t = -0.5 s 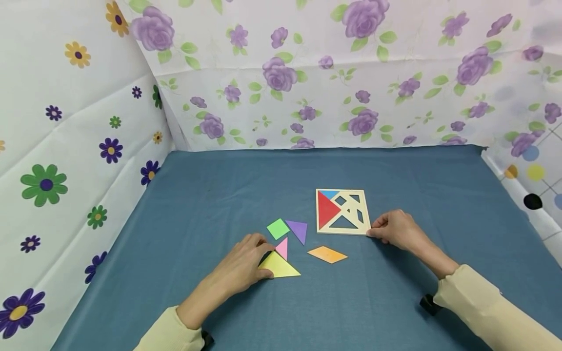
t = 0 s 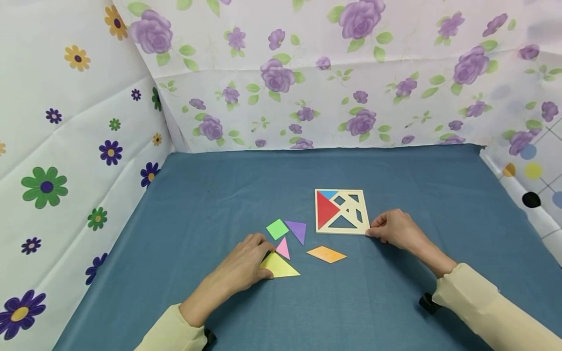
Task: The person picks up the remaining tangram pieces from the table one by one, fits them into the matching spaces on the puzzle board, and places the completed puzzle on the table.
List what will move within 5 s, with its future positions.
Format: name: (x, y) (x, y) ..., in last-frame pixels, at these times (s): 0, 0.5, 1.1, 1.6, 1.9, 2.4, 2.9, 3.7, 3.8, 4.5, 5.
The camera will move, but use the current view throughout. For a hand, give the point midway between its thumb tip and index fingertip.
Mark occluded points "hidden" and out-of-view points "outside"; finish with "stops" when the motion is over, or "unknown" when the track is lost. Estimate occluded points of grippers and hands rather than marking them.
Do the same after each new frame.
large yellow triangle tangram piece: (277, 268) (276, 268) (276, 268) (291, 240) (310, 223) (336, 215) (343, 216) (345, 218) (344, 219) (344, 224) (344, 224)
left hand: (271, 260) (271, 261) (269, 255) (284, 229) (303, 212) (327, 204) (337, 204) (339, 207) stops

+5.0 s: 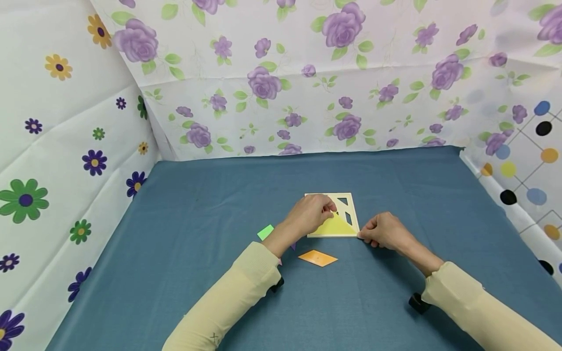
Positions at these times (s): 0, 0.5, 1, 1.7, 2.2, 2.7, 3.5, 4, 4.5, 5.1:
left hand: (329, 213) (329, 211) (326, 212) (325, 214) (325, 215) (324, 216) (314, 211) (294, 211) (280, 217) (272, 225)

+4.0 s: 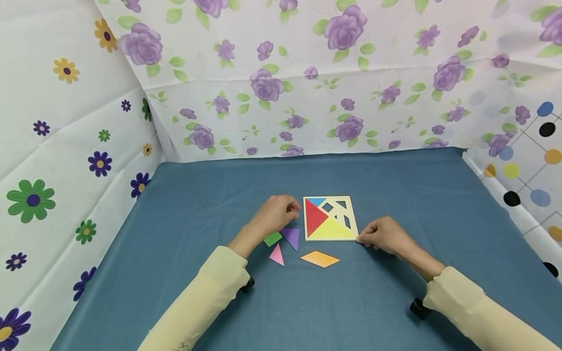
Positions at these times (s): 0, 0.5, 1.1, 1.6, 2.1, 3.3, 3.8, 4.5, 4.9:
left hand: (296, 212) (282, 218) (274, 226) (286, 242) (306, 256) (320, 257) (320, 257) (322, 259) (326, 260)

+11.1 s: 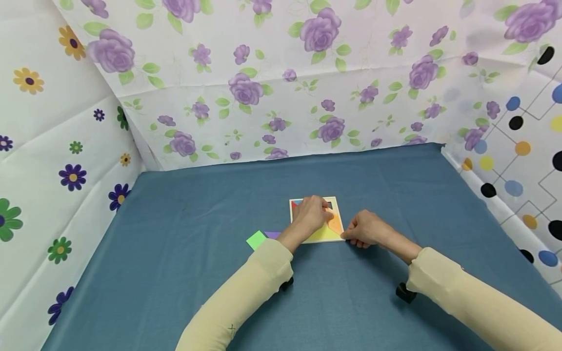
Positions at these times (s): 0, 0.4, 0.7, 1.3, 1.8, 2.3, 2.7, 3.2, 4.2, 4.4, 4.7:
left hand: (327, 212) (326, 213) (325, 216) (322, 216) (318, 202) (307, 206) (297, 212) (280, 220) (256, 233) (254, 235) (256, 238)

